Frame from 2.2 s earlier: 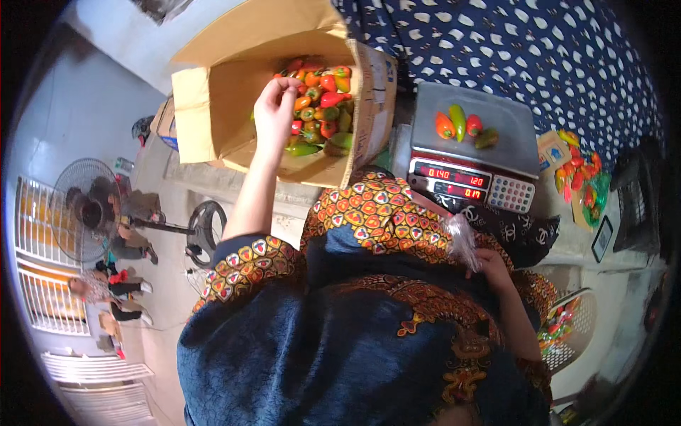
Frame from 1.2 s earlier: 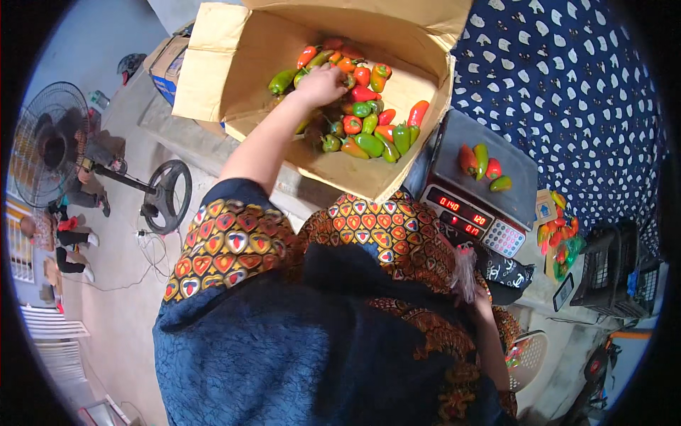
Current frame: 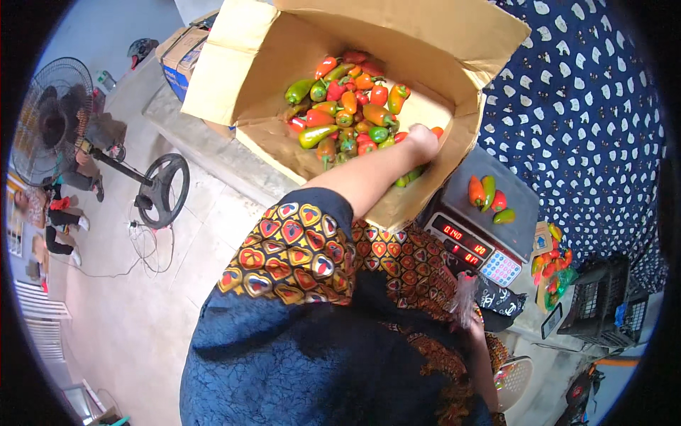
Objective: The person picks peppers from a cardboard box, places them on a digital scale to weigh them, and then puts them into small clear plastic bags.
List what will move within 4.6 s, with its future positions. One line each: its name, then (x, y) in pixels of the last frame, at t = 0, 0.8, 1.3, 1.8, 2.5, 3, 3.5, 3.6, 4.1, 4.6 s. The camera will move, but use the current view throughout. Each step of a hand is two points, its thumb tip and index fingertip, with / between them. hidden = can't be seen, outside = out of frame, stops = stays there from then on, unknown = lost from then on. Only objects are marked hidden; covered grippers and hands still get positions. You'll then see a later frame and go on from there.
glossy red pepper: hidden hidden hidden hidden hidden (369, 126) (344, 73) (327, 70) (346, 76) hidden
left hand: (425, 150)/(421, 147) (350, 87)/(333, 85) (414, 167)/(401, 141) (382, 190)/(381, 185) (363, 142)/(371, 131) (369, 121)/(362, 114) (329, 74)/(338, 76) (321, 72)/(323, 72) (342, 69)/(346, 71) (374, 88)/(379, 78)

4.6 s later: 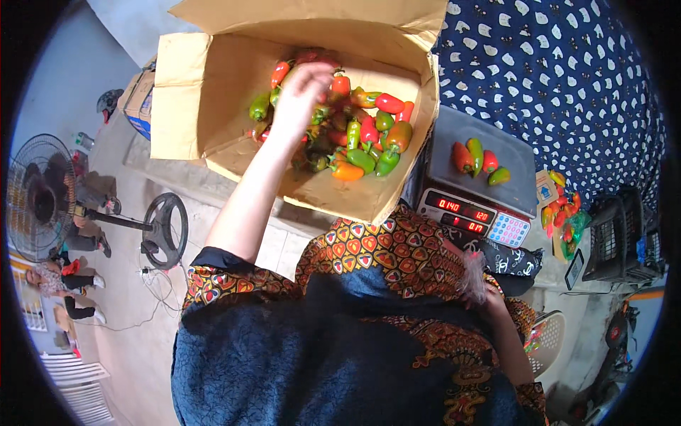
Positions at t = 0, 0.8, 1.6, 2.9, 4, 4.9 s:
clear plastic bag: (472, 277) (471, 277) (471, 274) (470, 277) (441, 271) (455, 290)
left hand: (326, 81)/(330, 70) (335, 159)/(343, 151) (283, 161)/(273, 132) (305, 139)/(305, 123) (503, 191)/(509, 175) (454, 284)/(466, 276)
right hand: (475, 289)/(465, 289) (474, 290)/(463, 290) (473, 287)/(465, 288) (473, 288)/(463, 289) (454, 290)/(445, 286) (468, 285)/(470, 267)

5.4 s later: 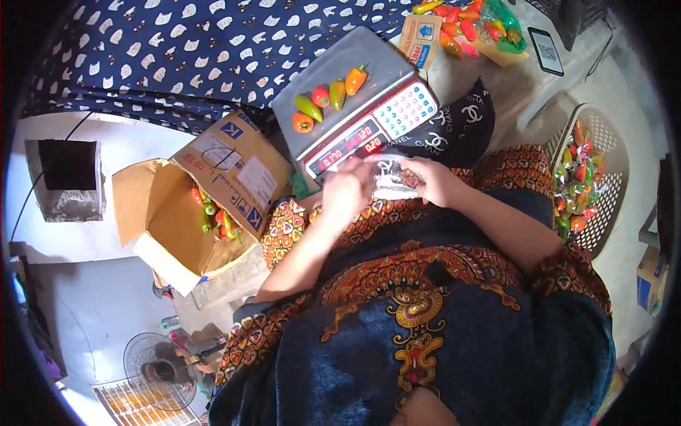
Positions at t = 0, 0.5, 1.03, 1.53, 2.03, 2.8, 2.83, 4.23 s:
clear plastic bag: (392, 177) (404, 127) (410, 138) (402, 145) (430, 141) (414, 112) (417, 112) (421, 141)
long green pepper: (309, 108) (316, 109) (312, 120) (350, 100) (418, 159) (427, 118) (427, 118) (416, 154)
left hand: (367, 182)/(371, 168) (308, 95)/(293, 94) (313, 101)/(295, 90) (349, 104)/(341, 86) (424, 153)/(419, 141) (418, 94)/(417, 93) (418, 95)/(416, 94) (300, 121)/(286, 110)
right hand: (416, 186)/(399, 162) (442, 147)/(424, 126) (435, 157)/(424, 135) (432, 162)/(414, 140) (442, 141)/(431, 119) (448, 101)/(441, 97) (444, 105)/(437, 105) (448, 135)/(437, 130)

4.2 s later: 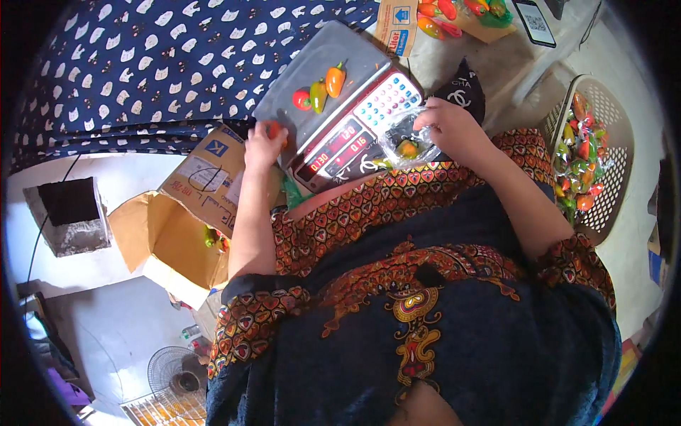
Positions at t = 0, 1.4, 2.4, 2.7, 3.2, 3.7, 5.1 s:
clear plastic bag: (405, 138) (405, 143) (401, 151) (382, 145) (385, 139) (383, 111) (378, 112)
red-orange pepper: (276, 133) (292, 117) (292, 117) (292, 117) (292, 119) (314, 93) (378, 139)
olive green pepper: (318, 96) (407, 144) (434, 151) (415, 147) hidden hidden (415, 129)
left hand: (282, 130)/(267, 120) (393, 142)/(402, 136) (431, 169)/(429, 146) (409, 159)/(402, 140) (296, 122)/(300, 105) (295, 101)/(315, 90) (317, 70)/(306, 74)
right hand: (434, 128)/(421, 124) (401, 189)/(378, 152) (391, 210)/(358, 183) (398, 199)/(363, 170) (417, 136)/(381, 102) (399, 108)/(365, 73) (402, 94)/(365, 74)

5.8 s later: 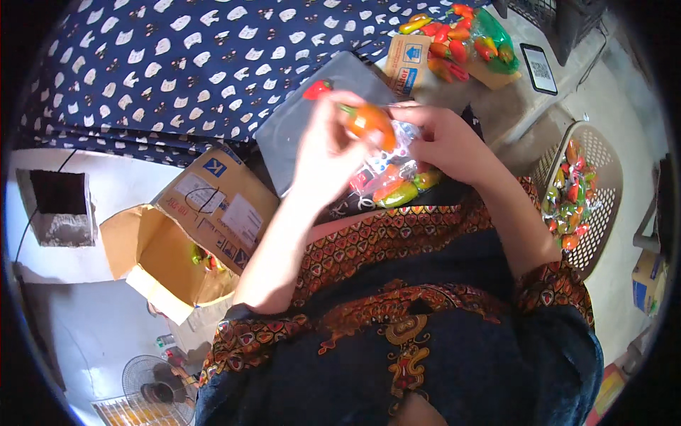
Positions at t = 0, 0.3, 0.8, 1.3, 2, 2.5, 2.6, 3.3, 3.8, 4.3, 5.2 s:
clear plastic bag: (396, 165) (389, 167) (394, 153) (396, 152) (389, 168) (400, 167) (392, 171) (363, 293) (373, 256) (377, 245) (374, 271)
long green pepper: (398, 196) (397, 193) (396, 189) (399, 186) (399, 195) (399, 203) (399, 204) (346, 325) hidden hidden hidden
small red pepper: (316, 91) (316, 91) (306, 78) (325, 88) (369, 117) (442, 174) (434, 185) (341, 404) (384, 350) (411, 308) (365, 390)
orange pepper: (370, 125) (388, 151) (412, 193) (415, 193) (415, 201) (426, 193) (424, 195) (373, 312) hidden hidden (377, 301)
left hand: (375, 132)/(358, 104) (411, 200)/(410, 188) (320, 78)/(320, 71) (325, 94)/(316, 76) (411, 188)/(414, 171) (390, 194)/(383, 192) (367, 204)/(362, 200) (337, 243)/(364, 227) (420, 273)/(432, 261) (397, 250)/(398, 243) (392, 276)/(401, 265)
right hand: (412, 149)/(386, 118) (408, 171)/(374, 136) (425, 145)/(396, 112) (425, 144)/(399, 111) (413, 168)/(375, 128) (427, 147)/(396, 133) (426, 144)/(397, 132) (341, 256)/(306, 203) (379, 264)/(335, 238) (396, 251)/(348, 226) (378, 336)/(332, 269)

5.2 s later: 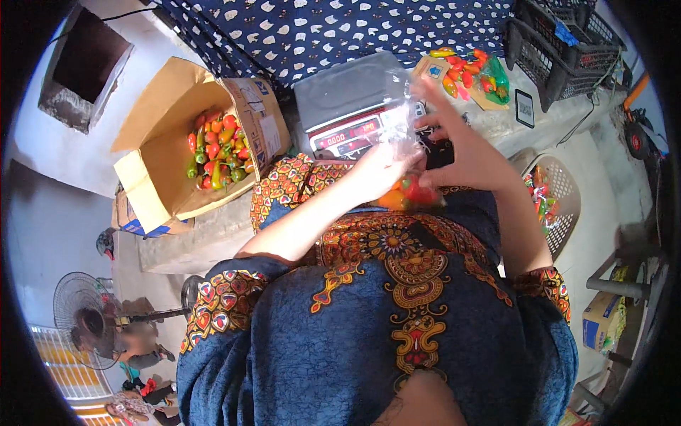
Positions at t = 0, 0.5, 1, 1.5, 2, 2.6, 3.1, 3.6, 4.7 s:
clear plastic bag: (402, 160) (404, 180) (402, 165) (395, 204) (412, 141) (412, 153) (427, 179) (443, 237) (401, 174)
long green pepper: hidden (353, 210) (353, 207) (367, 188) (380, 170) hidden hidden hidden hidden
small red pepper: (419, 193) (401, 203) (407, 203) (405, 187) (403, 172) hidden hidden hidden hidden
olive green pepper: hidden hidden hidden hidden (383, 118) (360, 163) hidden hidden (360, 155)
orange pepper: (390, 198) (376, 212) (378, 211) (368, 215) (404, 136) (384, 149) hidden hidden (389, 183)
left hand: (418, 159)/(420, 164) (454, 138)/(456, 128) (399, 161)/(399, 158) (448, 159)/(450, 153) (362, 145)/(362, 129) (380, 183)/(347, 108) (394, 207)/(394, 194) (393, 225)/(400, 221) (374, 198)/(353, 149)
right hand: (417, 176)/(406, 110) (375, 195)/(368, 193) (384, 193)/(367, 173) (364, 191)/(359, 179) (408, 127)/(397, 135) (399, 134)/(404, 142) (369, 198)/(372, 183) (405, 250)/(391, 238) (396, 135)/(399, 146)

